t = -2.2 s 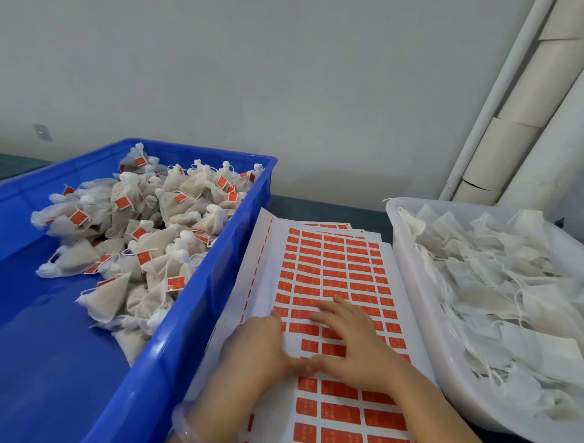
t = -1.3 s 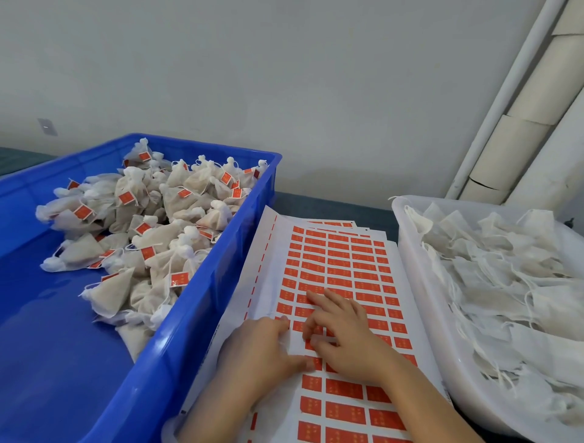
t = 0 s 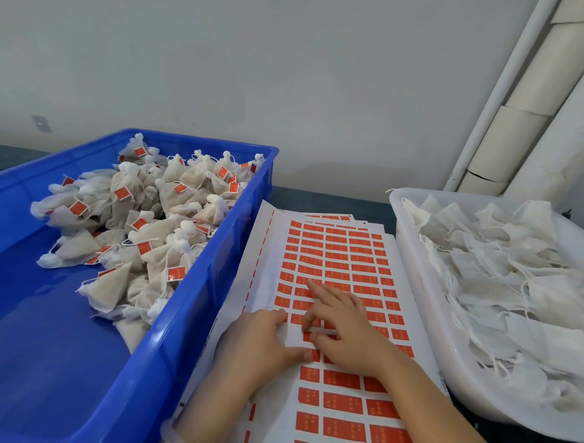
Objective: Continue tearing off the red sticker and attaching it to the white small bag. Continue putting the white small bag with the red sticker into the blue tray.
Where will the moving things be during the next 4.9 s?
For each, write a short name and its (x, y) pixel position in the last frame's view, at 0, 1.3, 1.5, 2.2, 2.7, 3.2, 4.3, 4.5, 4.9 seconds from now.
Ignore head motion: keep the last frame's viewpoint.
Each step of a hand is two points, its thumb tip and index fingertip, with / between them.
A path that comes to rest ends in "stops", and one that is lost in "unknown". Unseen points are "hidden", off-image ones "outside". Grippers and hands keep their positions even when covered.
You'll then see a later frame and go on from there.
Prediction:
left hand: (318, 348)/(289, 305) (318, 345)/(287, 302) (318, 346)/(288, 304) (318, 346)/(288, 303) (317, 347)/(289, 304) (310, 345)/(292, 301) (315, 343)/(313, 328) (313, 348)/(310, 338) (313, 348)/(309, 339)
right hand: (306, 328)/(300, 332) (305, 330)/(296, 327) (304, 332)/(297, 332) (305, 326)/(298, 328) (303, 330)/(294, 331) (303, 327)/(287, 315) (310, 325)/(303, 324) (303, 324)/(298, 327) (307, 325)/(302, 331)

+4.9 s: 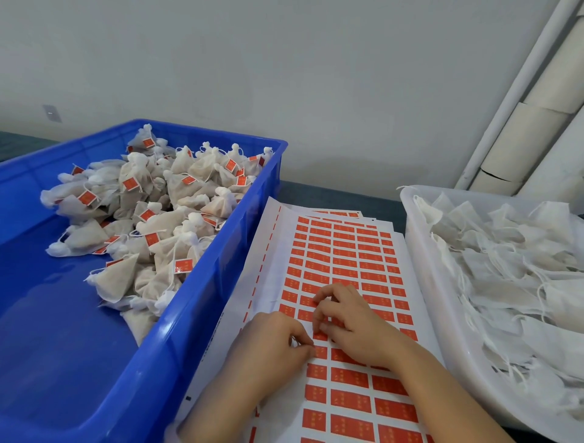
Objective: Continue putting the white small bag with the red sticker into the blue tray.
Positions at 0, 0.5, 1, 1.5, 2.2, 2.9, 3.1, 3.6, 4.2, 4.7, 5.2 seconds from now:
red sticker: (321, 335) (321, 335) (321, 335) (320, 334) (325, 334) (378, 314) (362, 298) (356, 298) (354, 302) (355, 300) (362, 301)
small white drawstring bag: (295, 342) (294, 341) (294, 342) (294, 340) (294, 339) (301, 356) (319, 335) (321, 337) (319, 345) (321, 352) (323, 354)
left hand: (320, 345)/(315, 336) (318, 343)/(315, 335) (319, 343)/(315, 336) (320, 343)/(316, 335) (318, 343)/(315, 335) (312, 310)/(319, 316) (308, 301)/(324, 294) (315, 297)/(316, 293) (315, 302)/(322, 300) (322, 315)/(331, 301) (323, 321)/(334, 300)
right hand: (314, 321)/(309, 328) (314, 320)/(307, 327) (314, 331)/(309, 330) (314, 328)/(307, 324) (319, 320)/(310, 326) (378, 302)/(373, 301) (356, 291)/(356, 288) (351, 297)/(342, 292) (347, 306)/(340, 299) (350, 299)/(348, 296) (353, 300)/(348, 296)

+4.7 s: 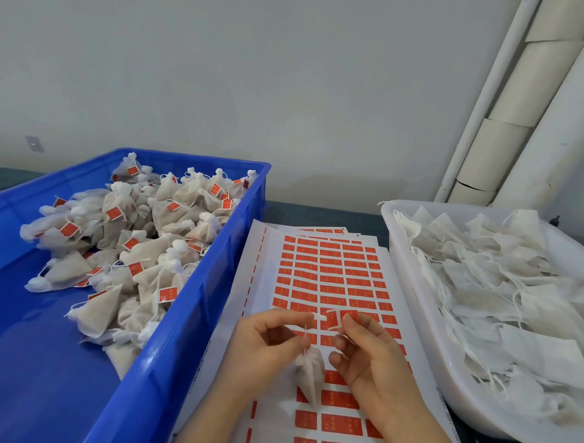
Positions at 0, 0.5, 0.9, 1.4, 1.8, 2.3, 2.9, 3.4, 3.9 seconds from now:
red sticker: (339, 319) (345, 319) (328, 323) (324, 331) (326, 331) (327, 330) (326, 327) (323, 330) (325, 323)
small white drawstring bag: (309, 375) (311, 376) (315, 382) (317, 384) (319, 386) (319, 385) (310, 377) stops
left hand: (309, 335)/(317, 321) (310, 342)/(320, 320) (320, 349)/(326, 311) (322, 354)/(329, 315) (325, 353)/(331, 316) (331, 351)/(332, 312) (315, 324)/(300, 304) (310, 321)/(300, 308) (320, 338)/(315, 315)
right hand: (335, 317)/(332, 315) (338, 318)/(332, 315) (326, 327)/(317, 325) (320, 325)/(312, 333) (320, 326)/(317, 342) (323, 324)/(324, 334) (321, 331)/(325, 322) (317, 332)/(308, 313) (322, 327)/(313, 313)

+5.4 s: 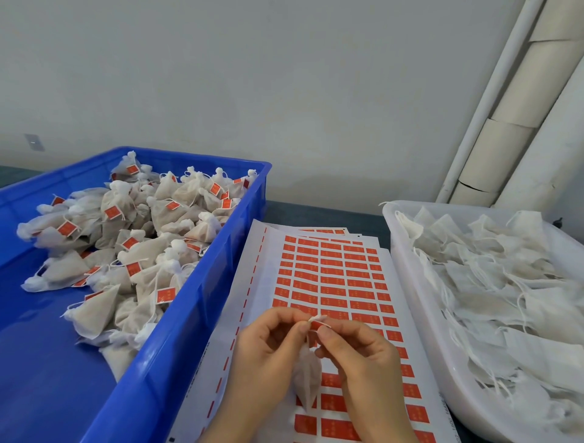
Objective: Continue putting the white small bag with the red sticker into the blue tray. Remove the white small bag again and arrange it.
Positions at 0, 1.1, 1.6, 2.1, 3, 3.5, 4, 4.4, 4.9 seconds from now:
red sticker: (318, 324) (316, 329) (317, 332) (316, 332) (314, 333) (303, 304) (137, 161) (191, 201) hidden
small white drawstring bag: (307, 375) (307, 382) (308, 385) (308, 386) (307, 386) (258, 344) (128, 246) (203, 233) hidden
left hand: (307, 322)/(312, 318) (305, 317)/(318, 320) (311, 321)/(321, 328) (310, 320)/(318, 328) (312, 321)/(319, 329) (327, 298)/(309, 313) (151, 177)/(135, 174) (198, 204)/(192, 212) (218, 227)/(223, 233)
right hand: (315, 328)/(316, 315) (319, 329)/(314, 313) (317, 332)/(312, 314) (320, 331)/(310, 327) (317, 327)/(309, 330) (335, 319)/(313, 322) (333, 317)/(317, 323) (330, 318)/(314, 333) (330, 320)/(315, 332)

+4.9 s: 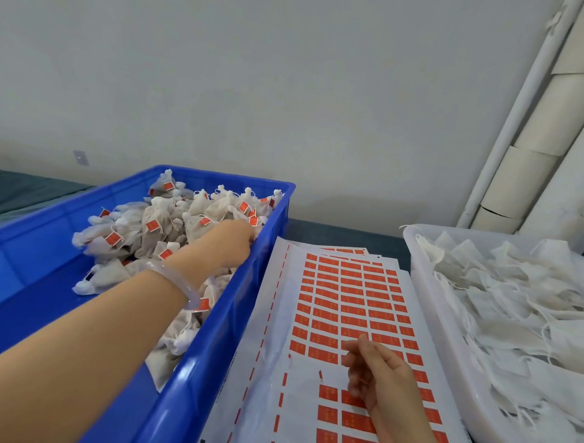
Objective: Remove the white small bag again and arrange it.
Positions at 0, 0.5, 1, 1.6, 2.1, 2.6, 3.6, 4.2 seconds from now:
small white drawstring bag: hidden hidden hidden (479, 318) (487, 311) (488, 288) (348, 342) (349, 356)
left hand: (248, 243)/(252, 249) (380, 258)/(380, 244) (352, 325)/(353, 318) (353, 345)/(356, 335) (366, 383)/(360, 348) (367, 381)/(360, 346) (345, 298)/(355, 302) (337, 309)/(347, 312)
right hand: (351, 337)/(337, 348) (409, 280)/(404, 268) (457, 304)/(454, 312) (469, 304)/(500, 311) (490, 287)/(494, 298) (509, 256)/(500, 274) (348, 294)/(348, 309) (334, 315)/(331, 301)

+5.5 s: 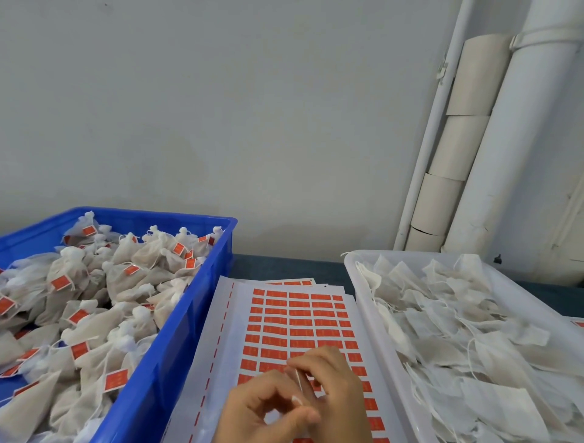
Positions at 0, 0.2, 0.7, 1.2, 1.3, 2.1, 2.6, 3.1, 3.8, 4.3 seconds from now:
small white drawstring bag: (301, 402) (288, 398) (289, 410) (270, 377) (268, 385) (285, 404) (286, 406) (283, 378) (282, 370) (281, 372)
left hand: (330, 380)/(326, 383) (295, 380)/(288, 357) (298, 382)/(290, 370) (265, 366)/(267, 350) (272, 373)/(269, 354) unknown
right hand: (272, 380)/(283, 368) (280, 369)/(287, 367) (292, 360)/(290, 371) (267, 378)/(272, 388) (271, 371)/(276, 389) (279, 386)/(276, 388) (271, 379)/(273, 377) (274, 375)/(271, 372) (279, 370)/(278, 375) (271, 378)/(271, 378)

